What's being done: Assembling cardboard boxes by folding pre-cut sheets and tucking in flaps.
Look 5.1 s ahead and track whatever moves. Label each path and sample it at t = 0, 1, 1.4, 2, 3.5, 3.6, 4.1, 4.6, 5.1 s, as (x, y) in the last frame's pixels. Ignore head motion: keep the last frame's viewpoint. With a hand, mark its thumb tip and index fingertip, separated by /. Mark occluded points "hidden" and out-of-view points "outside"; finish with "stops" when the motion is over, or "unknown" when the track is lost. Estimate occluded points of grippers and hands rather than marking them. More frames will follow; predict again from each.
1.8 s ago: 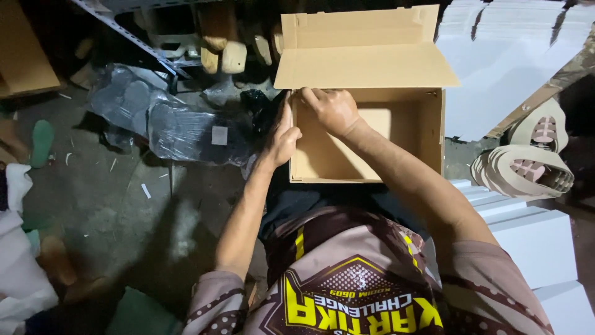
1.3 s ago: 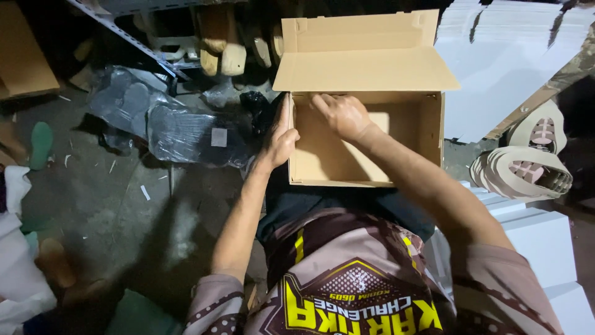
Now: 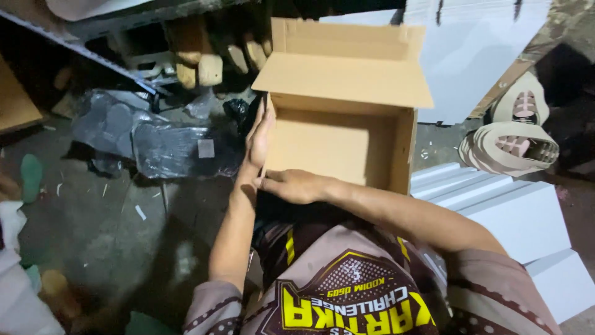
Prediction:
white cardboard shoebox with brown interior: (340, 110) (334, 108) (320, 96) (328, 134) (327, 137) (327, 136) (323, 133) (317, 136) (320, 137)
left hand: (268, 113)/(265, 95) (262, 80)/(262, 87) (246, 75)/(245, 80) (234, 116)/(244, 107) (307, 188)/(310, 149) stops
right hand: (254, 177)/(261, 182) (411, 75)/(411, 80) (394, 60)/(394, 58) (417, 91)/(412, 84) (350, 182)/(332, 154) (348, 183)/(332, 154) (401, 132)/(412, 94) (395, 131)/(393, 98) (396, 127)/(405, 93)

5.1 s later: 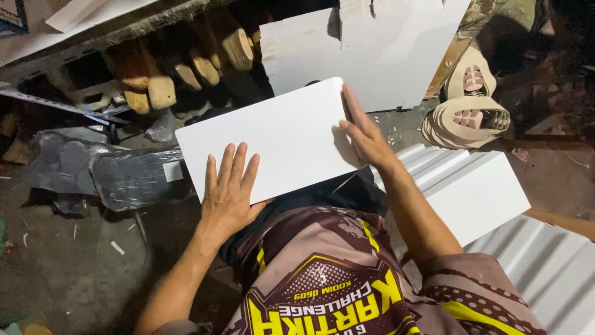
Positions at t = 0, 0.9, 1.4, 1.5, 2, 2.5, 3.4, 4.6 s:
white cardboard shoebox with brown interior: (270, 144) (269, 144) (273, 144) (276, 145) (279, 147) (290, 146) (281, 145) (262, 109)
left hand: (269, 197)/(259, 154) (270, 199)/(260, 155) (271, 200)/(261, 155) (275, 203)/(258, 155) (215, 154)/(190, 133) (211, 153)/(212, 137) (200, 169)/(198, 147) (144, 72)/(134, 51)
right hand: (342, 122)/(344, 88) (329, 112)/(328, 84) (273, 161)/(265, 129) (269, 162)/(261, 132) (266, 162)/(263, 131) (266, 164)/(263, 134) (368, 130)/(355, 108) (248, 66)/(247, 40)

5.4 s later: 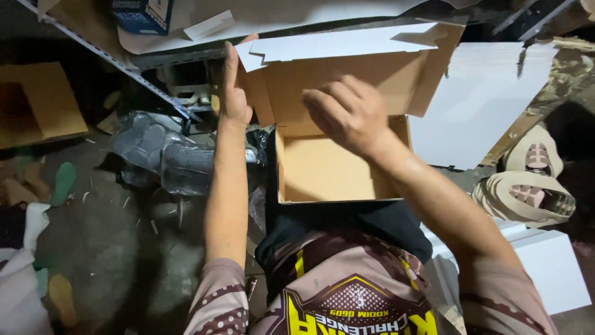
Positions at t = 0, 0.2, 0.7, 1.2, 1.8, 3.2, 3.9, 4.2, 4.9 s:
white cardboard shoebox with brown interior: (342, 124) (344, 122) (344, 123) (343, 121) (354, 117) (355, 120) (356, 120) (353, 121) (361, 120)
left hand: (227, 51)/(257, 35) (236, 56)/(256, 37) (250, 67)/(252, 42) (246, 66)/(249, 56) (219, 46)/(250, 28) (333, 55)/(351, 33) (436, 77)/(445, 66) (432, 87)/(436, 67) (448, 74)/(449, 87)
right hand: (307, 92)/(311, 82) (286, 72)/(287, 53) (277, 76)/(279, 95) (261, 75)/(258, 93) (474, 54)/(485, 15) (462, 66)/(487, 22) (466, 58)/(461, 55) (463, 59)/(460, 54) (469, 57)/(465, 56)

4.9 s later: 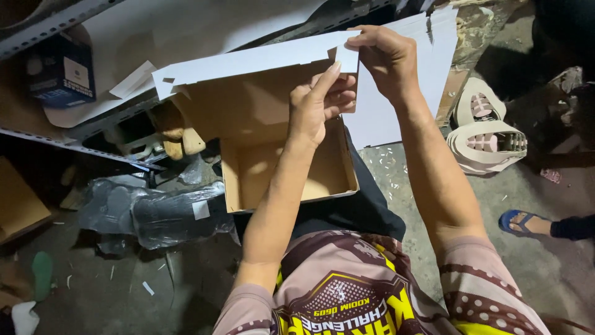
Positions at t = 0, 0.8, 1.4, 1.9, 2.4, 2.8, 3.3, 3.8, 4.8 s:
left hand: (336, 67)/(346, 76) (155, 146)/(160, 146) (132, 103)/(162, 79) (150, 98)/(165, 74) (159, 100)/(164, 81) (165, 108)/(176, 116) (174, 103)/(180, 117) (170, 103)/(180, 116) (154, 116)/(165, 134)
right hand: (353, 46)/(348, 46) (368, 48)/(348, 40) (367, 39)/(356, 28) (396, 71)/(385, 75) (190, 114)/(191, 109) (185, 112)/(194, 111) (203, 118)/(223, 122) (205, 117)/(231, 131) (348, 89)/(348, 90)

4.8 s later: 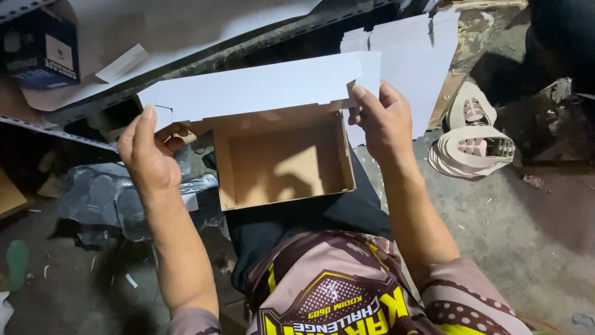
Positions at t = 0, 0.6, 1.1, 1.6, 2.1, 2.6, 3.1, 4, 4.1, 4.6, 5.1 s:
white cardboard shoebox with brown interior: (279, 128) (274, 131) (278, 130) (279, 128) (277, 124) (280, 123) (279, 119) (276, 117) (275, 119) (279, 137) (281, 143)
left hand: (152, 107)/(163, 125) (291, 144)/(297, 146) (349, 97)/(338, 128) (329, 121)/(330, 136) (158, 145)/(120, 124) (185, 113)/(182, 104) (197, 120)/(176, 95) (166, 118)/(158, 83) (167, 113)/(158, 76) (168, 102)/(163, 76) (170, 109)/(167, 92)
right hand: (356, 89)/(356, 90) (355, 85)/(355, 82) (359, 84)/(358, 80) (360, 82)/(360, 75) (362, 76)/(356, 67) (406, 64)/(386, 56) (353, 68)/(353, 43) (358, 55)/(343, 59) (356, 59)/(344, 52) (357, 62)/(346, 51) (362, 76)/(354, 46)

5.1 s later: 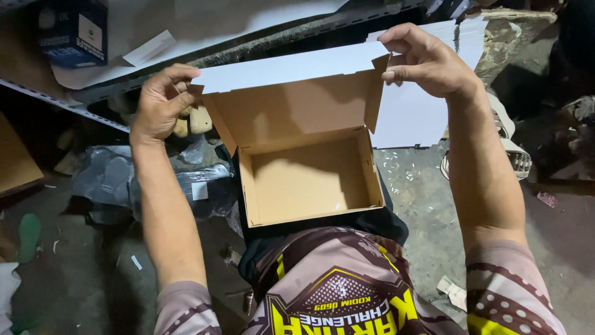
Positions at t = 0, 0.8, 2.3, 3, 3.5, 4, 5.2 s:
left hand: (198, 93)/(198, 75) (197, 81)/(195, 67) (205, 89)/(208, 65) (203, 70)/(222, 59) (200, 81)/(226, 63) (196, 83)/(214, 68) (202, 76)/(217, 85)
right hand: (390, 74)/(384, 43) (385, 34)/(386, 53) (378, 69)/(371, 39) (386, 38)/(374, 37) (380, 48)/(372, 42) (370, 49)/(367, 45) (356, 68)/(351, 28)

